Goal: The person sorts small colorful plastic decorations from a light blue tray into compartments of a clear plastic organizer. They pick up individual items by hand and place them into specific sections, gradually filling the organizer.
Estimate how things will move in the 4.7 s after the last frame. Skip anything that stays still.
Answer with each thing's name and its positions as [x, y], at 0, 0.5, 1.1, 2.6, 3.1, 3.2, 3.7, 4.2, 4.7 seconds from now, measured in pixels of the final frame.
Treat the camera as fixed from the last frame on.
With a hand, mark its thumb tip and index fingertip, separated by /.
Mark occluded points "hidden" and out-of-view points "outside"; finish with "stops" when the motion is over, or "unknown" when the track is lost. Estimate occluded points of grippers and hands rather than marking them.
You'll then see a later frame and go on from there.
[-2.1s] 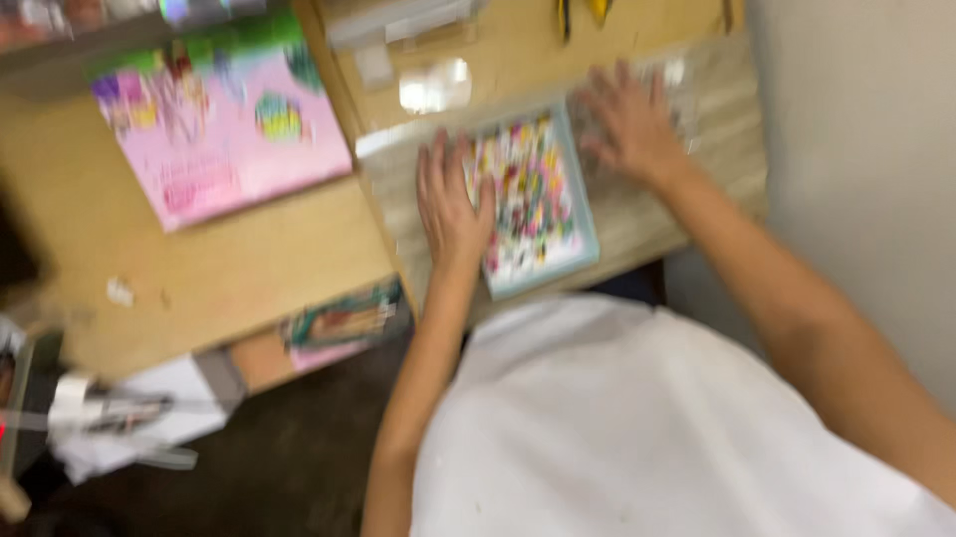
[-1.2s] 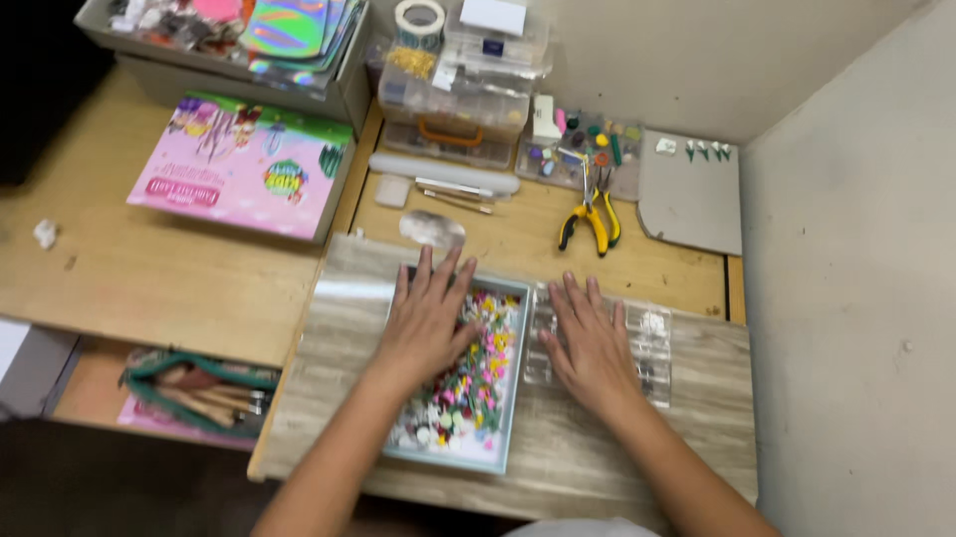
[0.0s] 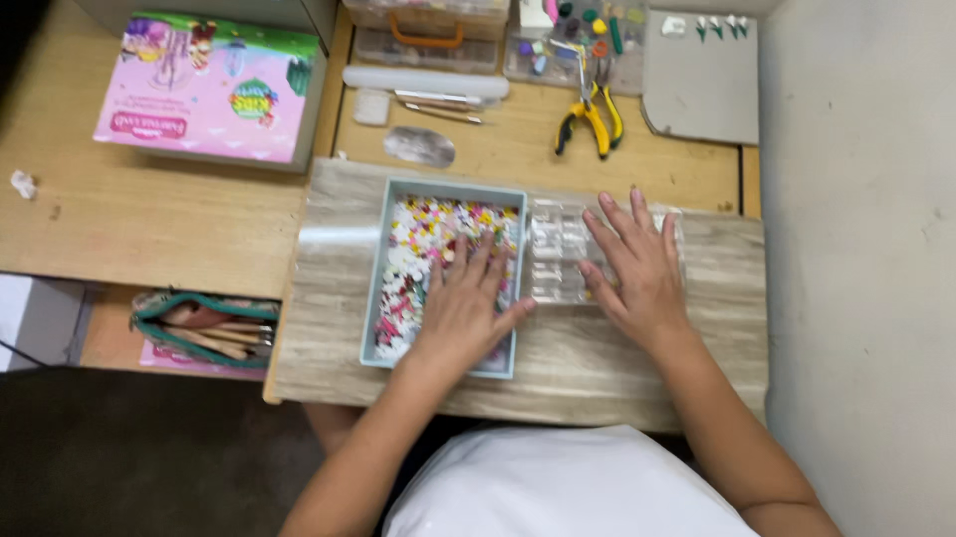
light blue tray of decorations: [445, 277] [445, 277] [445, 277] [453, 243] [451, 266] [450, 268] [439, 258] [440, 257] [441, 266]
clear grid tray with small compartments: [605, 254] [605, 254] [605, 254] [596, 195] [597, 231] [599, 240] [594, 270] [591, 278] [591, 279]
clear organizer base with large compartments: [605, 261] [605, 261] [605, 261] [596, 200] [597, 235] [598, 244] [594, 275] stops
left hand: [536, 303]/[504, 251] [488, 237]/[472, 198] [480, 241]/[454, 194] [384, 248]/[377, 194] [384, 275]/[375, 224] [380, 276]/[370, 226] [374, 262]/[364, 212] [371, 266]/[363, 214] [374, 264]/[363, 219]
right hand: [580, 267]/[583, 217] [561, 235]/[561, 191] [543, 232]/[548, 185] [589, 253]/[606, 217] [591, 288]/[608, 254] [593, 295]/[609, 262] [591, 328]/[608, 294] [624, 310]/[616, 304] [623, 317]/[611, 307]

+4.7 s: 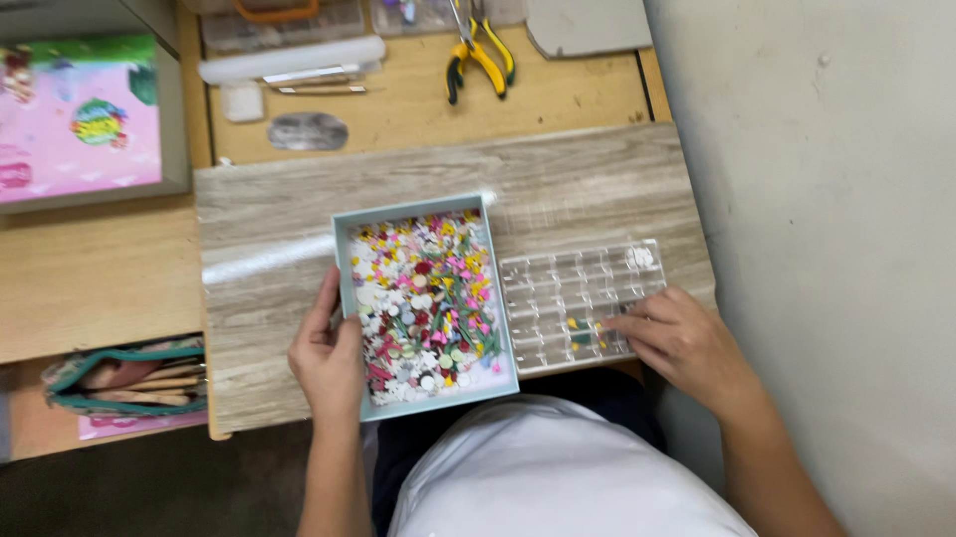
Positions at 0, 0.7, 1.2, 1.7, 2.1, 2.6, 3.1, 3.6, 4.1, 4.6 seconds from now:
light blue tray of decorations: [426, 306] [429, 305] [425, 287] [426, 287] [425, 293] [408, 294] stops
clear grid tray with small compartments: [584, 303] [582, 176] [557, 172] [551, 188] [556, 179] stops
left hand: [354, 323]/[332, 278] [347, 295]/[339, 246] [351, 291]/[344, 245] [349, 286]/[343, 241] [344, 284]/[336, 233] [377, 284]/[363, 238] [398, 291]/[401, 262] [404, 290]/[407, 266] [396, 289]/[405, 267] [369, 291]/[385, 252]
right hand: [622, 336]/[608, 327] [625, 210]/[602, 198] [596, 197]/[574, 187] [592, 208]/[566, 194] [609, 219]/[596, 205] [576, 301]/[563, 280] [525, 336]/[509, 318] [515, 332]/[499, 309] [519, 330]/[501, 308] [557, 306]/[541, 282]

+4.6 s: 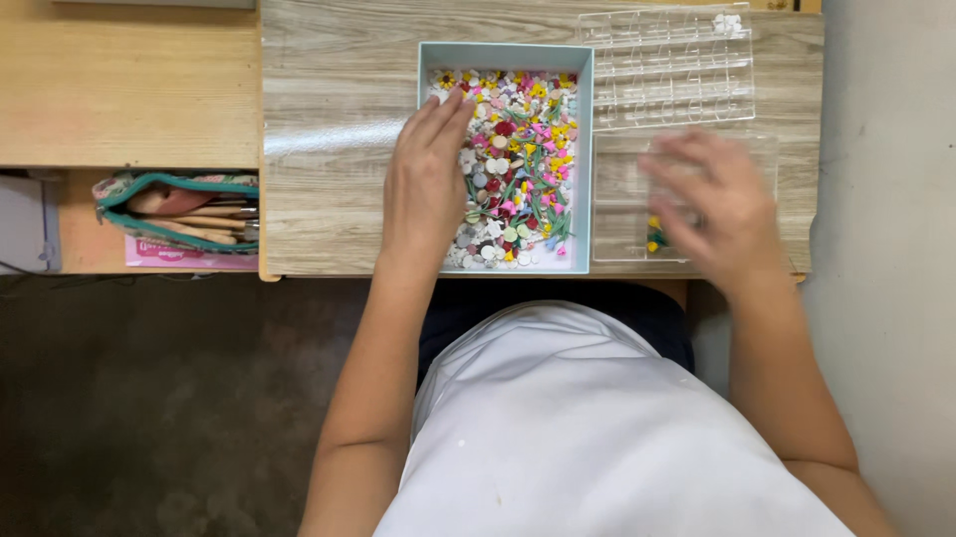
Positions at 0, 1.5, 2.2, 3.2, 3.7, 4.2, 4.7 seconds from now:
left hand: [444, 148]/[471, 102] [427, 140]/[436, 109] [485, 176]/[483, 169] [489, 184]/[491, 162] [462, 184]/[466, 180] [470, 191]/[475, 185] [482, 189]/[473, 178]
right hand: [654, 194]/[644, 162] [500, 165]/[497, 156] [513, 157]/[511, 148] [648, 190]/[650, 175] [584, 188]/[584, 181] [505, 193]/[513, 185] [561, 182]/[576, 181]

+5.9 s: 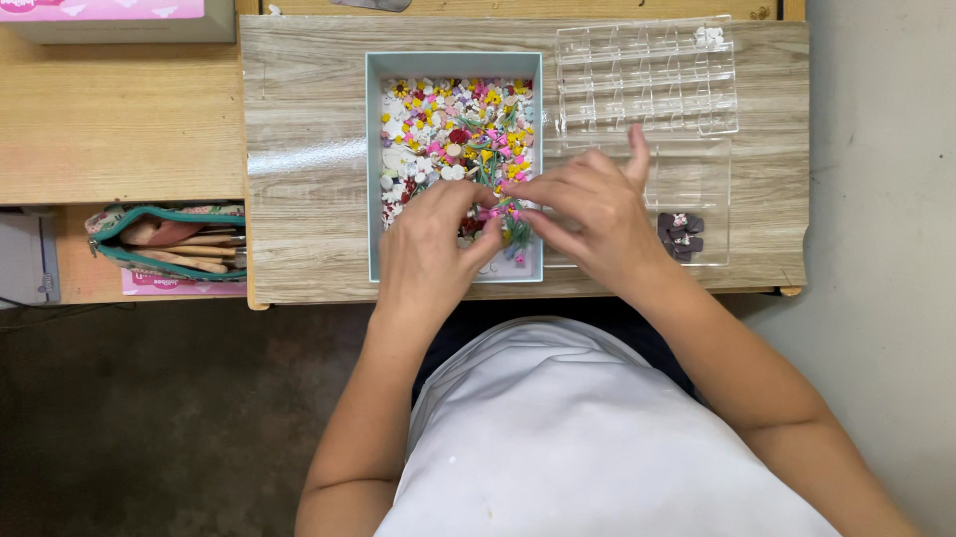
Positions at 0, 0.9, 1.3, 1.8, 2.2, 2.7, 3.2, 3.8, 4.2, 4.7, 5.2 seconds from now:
small pink tulip decoration: [511, 203] [649, 216] [648, 231] [641, 227] hidden hidden hidden hidden hidden hidden hidden
small pink tulip decoration: [490, 213] [557, 222] [633, 239] [615, 244] [615, 244] [615, 244] [615, 244] [615, 244] hidden hidden hidden
small tulip decoration with green stem: hidden hidden hidden hidden hidden hidden [487, 166] [528, 190] [629, 226] [624, 227] [631, 236]
left hand: [495, 219]/[492, 206] [572, 230]/[572, 212] [624, 237]/[629, 234] [586, 220]/[609, 209] [450, 189]/[465, 182] [500, 185]/[469, 177] [482, 178]/[479, 171] [534, 197]/[540, 179] [624, 235]/[626, 216] [611, 247]/[610, 244] [624, 280]/[633, 225]
right hand: [519, 207]/[513, 192] [671, 233]/[683, 220] [658, 244]/[666, 245] [658, 245]/[663, 246] [640, 224]/[637, 224] [643, 227]/[639, 226] [658, 224]/[654, 223] [659, 225]/[656, 210] [652, 234]/[657, 226] [668, 227]/[657, 218] [655, 256]/[648, 247]

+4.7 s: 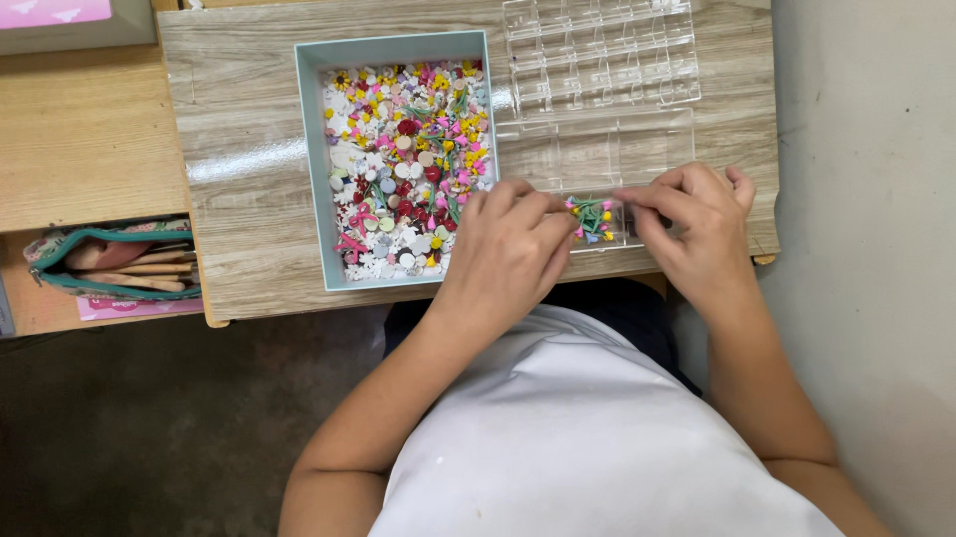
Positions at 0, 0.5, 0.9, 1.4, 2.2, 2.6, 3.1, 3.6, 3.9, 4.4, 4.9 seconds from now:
small yellow tulip decoration: hidden hidden hidden hidden hidden hidden hidden hidden hidden [519, 177] [595, 202]
left hand: [571, 233]/[571, 229] [590, 264]/[595, 207] [568, 260]/[584, 221] [517, 232]/[527, 221] [422, 214]/[430, 202] [455, 220]/[460, 208] [419, 211]/[426, 199] [427, 151]/[440, 143] [438, 157]/[433, 152] [497, 156]/[497, 156] [505, 157]/[490, 153]
right hand: [632, 205]/[620, 196] [620, 237]/[613, 228] [619, 232]/[611, 228] [587, 229]/[595, 219] [606, 201]/[609, 192] [597, 209]/[601, 199] [611, 207]/[617, 203] [587, 221]/[593, 215] [600, 189]/[598, 189] [612, 211]/[619, 192] [603, 225]/[622, 228]

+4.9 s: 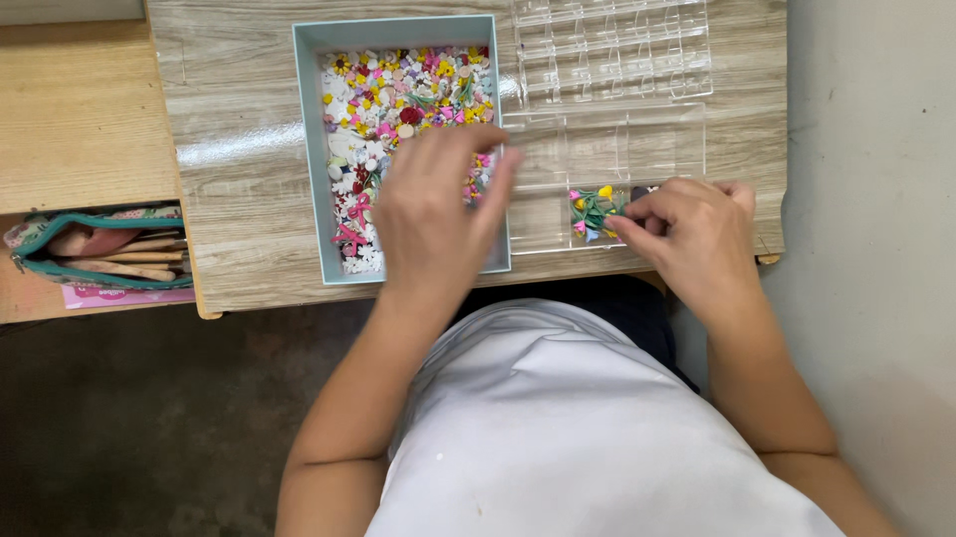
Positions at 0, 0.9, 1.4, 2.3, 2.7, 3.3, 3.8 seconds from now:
small pink tulip decoration: hidden hidden [460, 167] [577, 208] [607, 216] [595, 226] [595, 226]
left hand: [516, 150]/[500, 145] [460, 176]/[472, 172] [453, 185]/[450, 180] [564, 208]/[565, 200] [594, 209]/[595, 199] [577, 230]/[568, 237] [518, 203]/[519, 189]
right hand: [610, 221]/[629, 224] [615, 212]/[613, 202] [623, 204]/[617, 199] [583, 222]/[587, 207] [613, 221]/[620, 209] [629, 213]/[623, 207] [610, 218]/[598, 201]

